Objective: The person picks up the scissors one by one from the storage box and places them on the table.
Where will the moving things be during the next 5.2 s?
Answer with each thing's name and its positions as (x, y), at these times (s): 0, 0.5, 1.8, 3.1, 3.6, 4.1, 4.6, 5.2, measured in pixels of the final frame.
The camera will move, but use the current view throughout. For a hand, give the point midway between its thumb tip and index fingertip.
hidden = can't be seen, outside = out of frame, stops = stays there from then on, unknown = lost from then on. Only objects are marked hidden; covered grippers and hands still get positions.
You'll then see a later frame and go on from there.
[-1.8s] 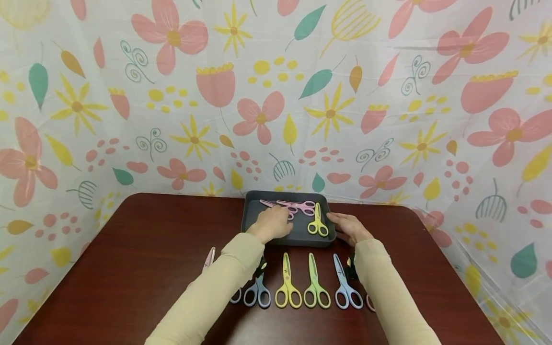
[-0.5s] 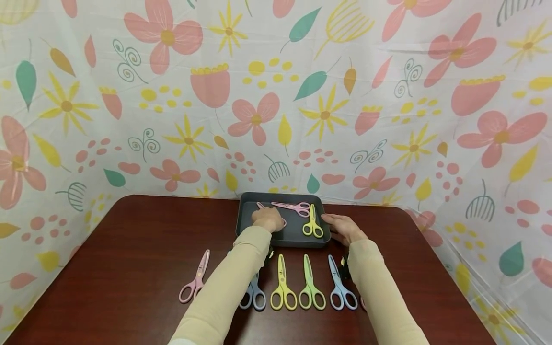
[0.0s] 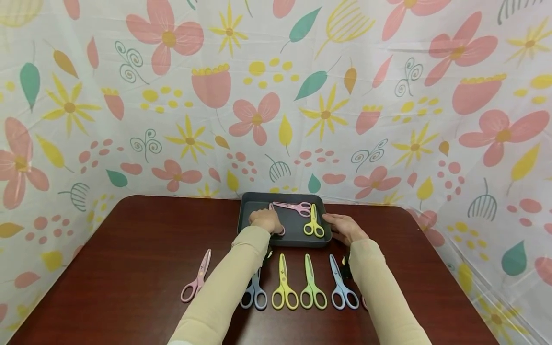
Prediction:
pink scissors: (275, 219) (280, 219) (267, 216) (202, 241) (183, 260) (179, 269) stops
left hand: (287, 225) (285, 230) (269, 230) (203, 261) (183, 280) (178, 287) stops

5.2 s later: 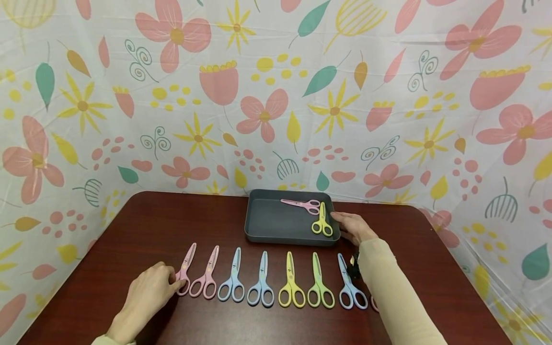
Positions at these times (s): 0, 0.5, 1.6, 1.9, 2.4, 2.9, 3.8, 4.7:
left hand: (188, 286) (187, 289) (193, 275) (208, 263) (238, 244) (270, 232) (324, 232) (332, 231)

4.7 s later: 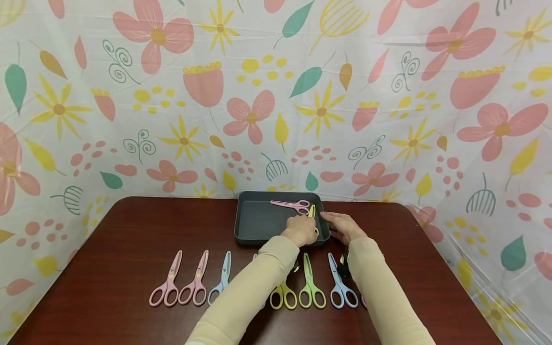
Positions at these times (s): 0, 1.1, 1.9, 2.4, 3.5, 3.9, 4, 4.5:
yellow scissors: (311, 219) (303, 226) (296, 222) (271, 219) (178, 236) (156, 253) (153, 257) (140, 273)
left hand: (322, 230) (307, 231) (299, 228) (274, 228) (182, 251) (160, 268) (155, 272) (145, 288)

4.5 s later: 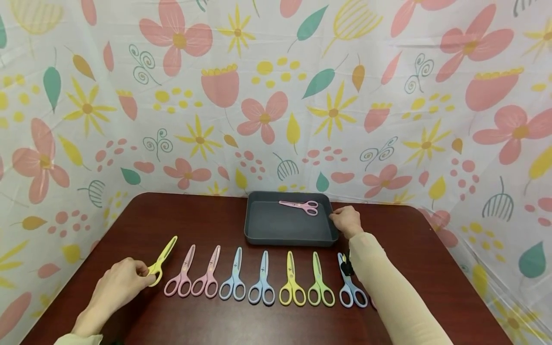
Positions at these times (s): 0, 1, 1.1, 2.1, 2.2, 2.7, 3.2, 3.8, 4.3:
left hand: (161, 279) (160, 284) (161, 284) (160, 282) (160, 281) (185, 264) (220, 250) (264, 238) (298, 235)

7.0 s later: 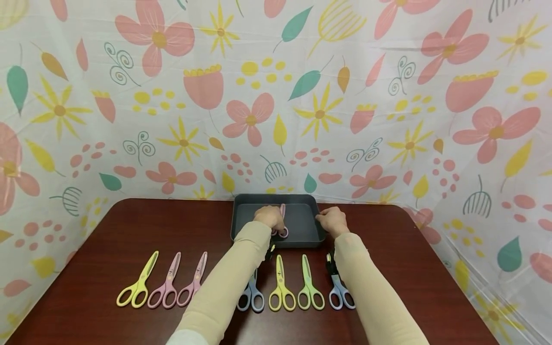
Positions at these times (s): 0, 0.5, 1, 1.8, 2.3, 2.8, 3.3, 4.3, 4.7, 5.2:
pink scissors: (282, 220) (281, 225) (279, 220) (271, 212) (250, 212) (218, 218) (183, 231) (125, 260) (119, 269) (117, 275)
left hand: (288, 227) (283, 231) (282, 226) (272, 226) (252, 226) (216, 234) (182, 247) (130, 278) (117, 292) (117, 295)

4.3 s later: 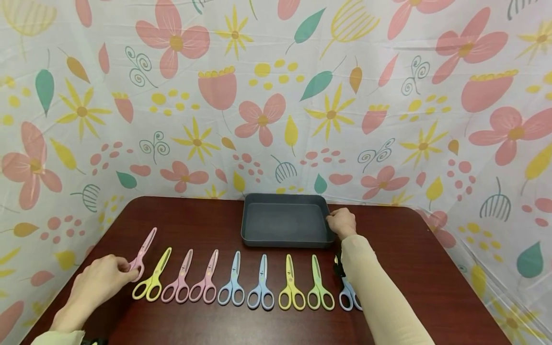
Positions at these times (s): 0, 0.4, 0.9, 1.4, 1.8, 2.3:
pink scissors: (141, 255) (135, 264) (133, 270) (131, 272) stops
left hand: (145, 273) (133, 286) (133, 289) stops

